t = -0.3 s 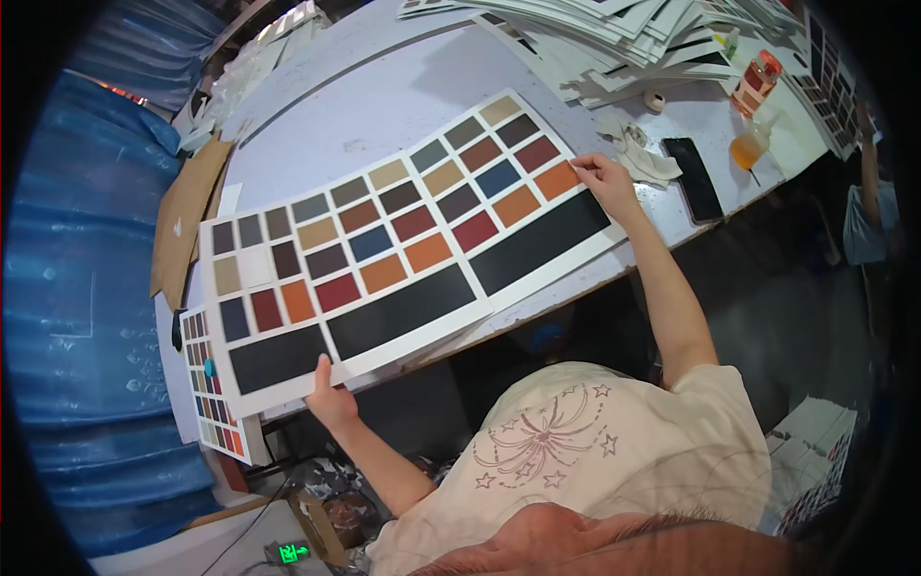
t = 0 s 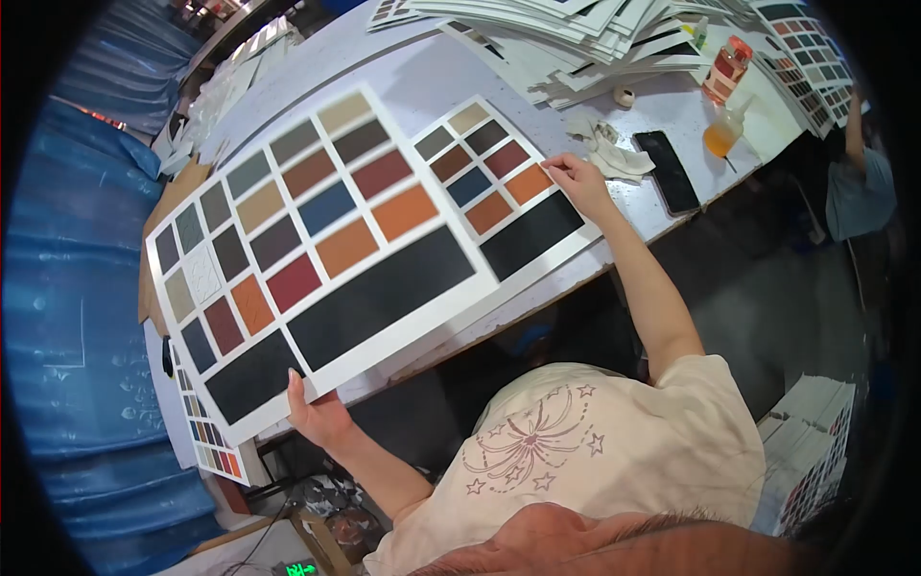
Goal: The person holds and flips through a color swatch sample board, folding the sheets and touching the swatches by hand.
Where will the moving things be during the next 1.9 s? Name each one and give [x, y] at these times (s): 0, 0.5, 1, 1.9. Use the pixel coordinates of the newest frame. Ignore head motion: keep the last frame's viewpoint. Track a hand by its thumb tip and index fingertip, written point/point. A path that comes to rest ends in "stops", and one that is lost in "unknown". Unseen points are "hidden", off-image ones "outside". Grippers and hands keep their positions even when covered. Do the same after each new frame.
folding color swatch sample board: [367, 252] [442, 232] [436, 227] [477, 80]
left hand: [291, 377]/[291, 363] [432, 307]/[434, 295] [428, 331]/[463, 313] [452, 343]/[461, 324]
right hand: [551, 171]/[545, 165] [551, 171]/[546, 151] [552, 155]/[547, 135] [618, 72]/[611, 63]

